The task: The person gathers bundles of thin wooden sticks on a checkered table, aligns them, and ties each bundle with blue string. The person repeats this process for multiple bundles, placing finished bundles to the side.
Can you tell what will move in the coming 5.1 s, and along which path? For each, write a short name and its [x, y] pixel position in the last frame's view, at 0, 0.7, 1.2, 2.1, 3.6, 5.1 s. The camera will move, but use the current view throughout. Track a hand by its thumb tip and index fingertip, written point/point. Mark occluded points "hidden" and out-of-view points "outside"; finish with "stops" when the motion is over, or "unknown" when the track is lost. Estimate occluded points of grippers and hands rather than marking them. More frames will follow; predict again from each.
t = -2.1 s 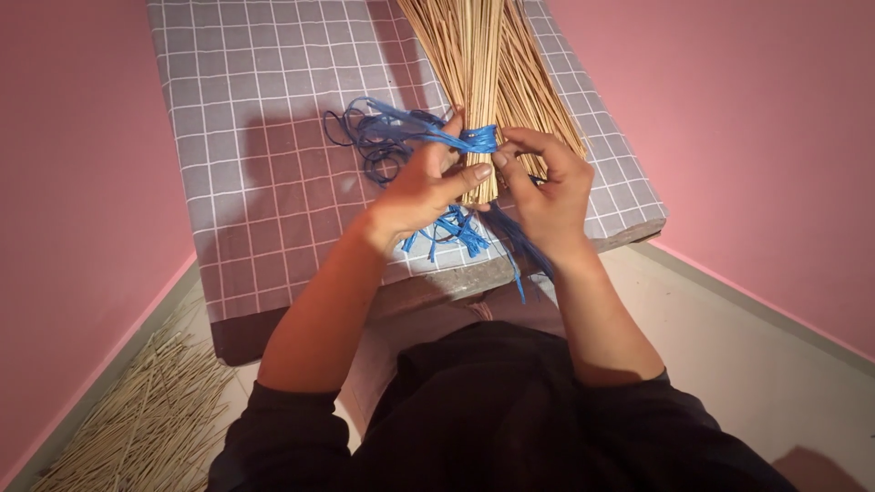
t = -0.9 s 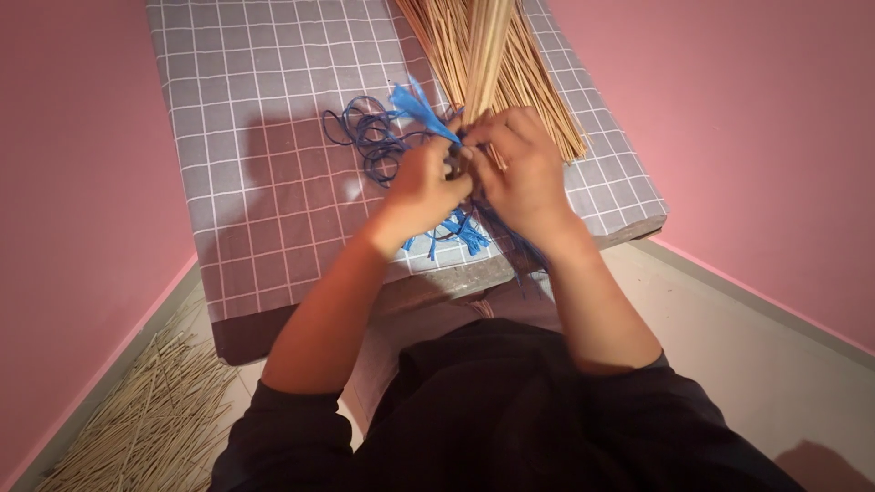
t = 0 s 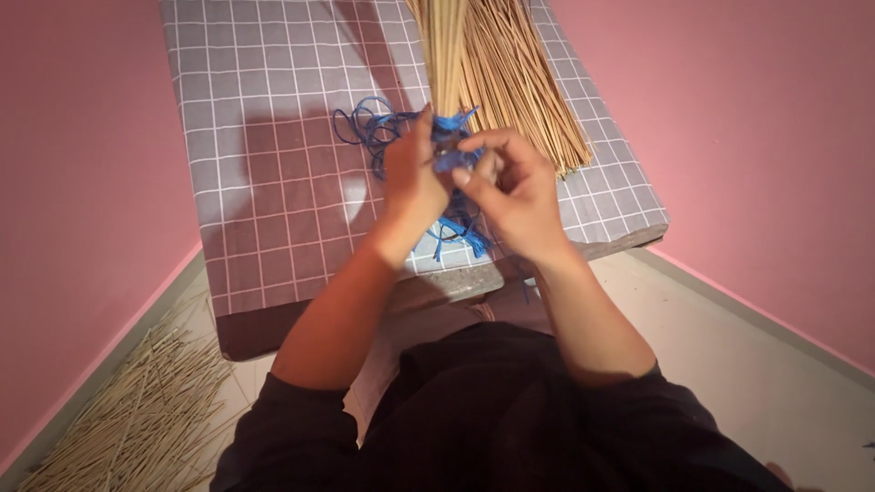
bundle of wooden sticks: [444, 57] [498, 58] [614, 56] [688, 68] [655, 62] hidden
blue string: [448, 144] [460, 146] [437, 123] [375, 83] [337, 116] [279, 167]
tangle of blue strings: [458, 216] [458, 216] [458, 216] [458, 216] [458, 216] [429, 186]
left hand: [453, 161]/[439, 110] [487, 169]/[485, 121] [444, 113]/[454, 111] [301, 91]/[322, 85] [420, 113]/[394, 72] [415, 108]/[385, 81]
right hand: [454, 178]/[464, 148] [491, 105]/[525, 23] [608, 61]/[598, 30] [648, 54]/[654, 40] [633, 50]/[632, 37] [479, 92]/[510, 103]

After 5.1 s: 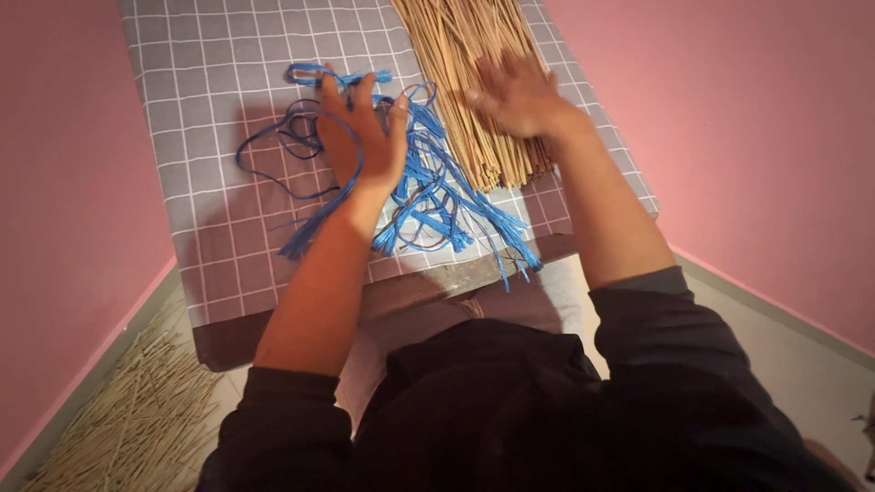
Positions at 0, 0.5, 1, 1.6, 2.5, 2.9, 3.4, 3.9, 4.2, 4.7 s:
blue string: [267, 171] [267, 171] [267, 171] [211, 137] [199, 150] stops
tangle of blue strings: [417, 184] [415, 168] [426, 150] [344, 107] [294, 87] stops
bundle of wooden sticks: hidden hidden hidden hidden hidden hidden hidden [484, 44] [488, 47] [508, 46]
left hand: [403, 104]/[371, 77] [446, 121]/[406, 68] [391, 81]/[396, 20] [364, 90]/[330, 52] [476, 137]/[462, 111] [468, 136]/[459, 110] [498, 189]/[490, 151] [492, 191]/[487, 155] stops
right hand: [468, 86]/[501, 96] [484, 83]/[491, 45] [571, 39]/[580, 24] [568, 40]/[571, 37] [550, 59]/[559, 56] [535, 64]/[552, 43] [485, 111]/[502, 52] [475, 109]/[493, 51] [501, 105]/[506, 33] [511, 94]/[518, 30]

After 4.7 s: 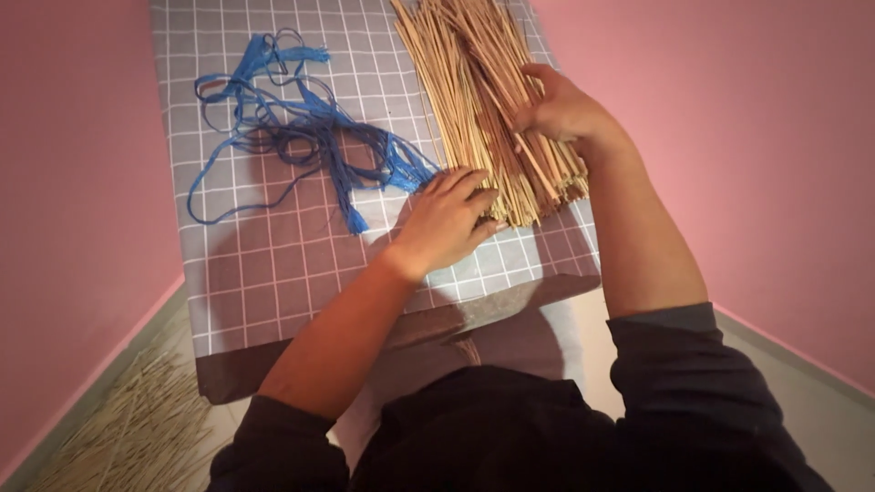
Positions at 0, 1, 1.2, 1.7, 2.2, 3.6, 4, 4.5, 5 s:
bundle of wooden sticks: [513, 89] [572, 107] [546, 114] [454, 119] [463, 98] [467, 103] [482, 109] [519, 114] [493, 111]
left hand: [498, 226]/[493, 195] [502, 185]/[488, 147] [489, 133]/[478, 123] [488, 123]/[477, 126] [493, 120]/[507, 124] [491, 145]/[489, 121] [487, 190]/[483, 135] [482, 186]/[501, 171] [467, 201]/[465, 168]
right hand: [517, 134]/[523, 72] [588, 161]/[589, 76] [553, 180]/[556, 82] [485, 213]/[525, 113] [513, 86]/outside [521, 127]/[494, 111] [494, 149]/[468, 120] [468, 180]/[506, 62] [468, 118]/[493, 64]

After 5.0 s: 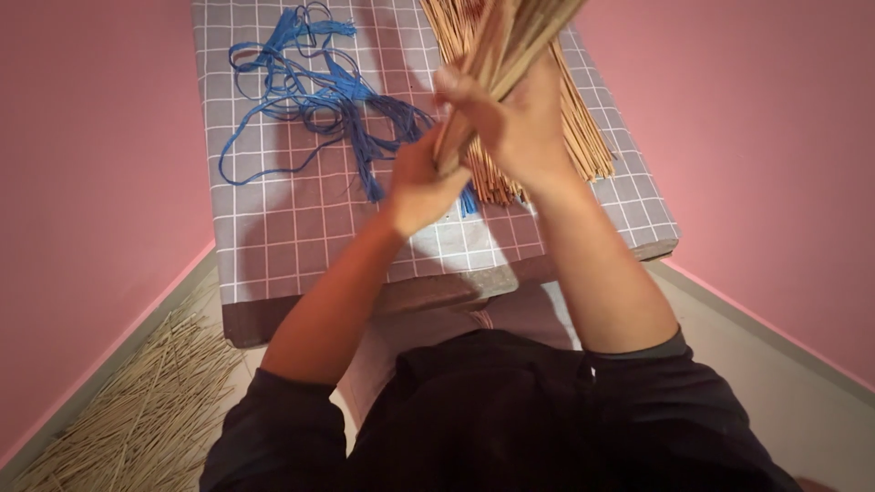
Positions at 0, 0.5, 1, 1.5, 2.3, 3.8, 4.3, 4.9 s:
bundle of wooden sticks: [485, 75] [471, 80] [466, 77] [459, 74] [419, 76] [406, 79] [407, 93] [406, 101]
small handful of wooden sticks: hidden hidden [549, 86] [529, 84] [503, 68] hidden hidden hidden
left hand: [461, 168]/[462, 136] [468, 142]/[462, 147] [472, 133]/[464, 150] [464, 128]/[464, 133] [454, 116]/[458, 119] [467, 129]/[470, 111] [458, 166]/[460, 149] [459, 161]/[462, 149]
right hand: [454, 75]/[478, 22] [579, 123]/[594, 115] [554, 132]/[571, 134] [543, 138]/[548, 118] [515, 146]/[510, 119] [478, 176]/[480, 163] [600, 122]/[610, 124] [594, 136]/[598, 145]

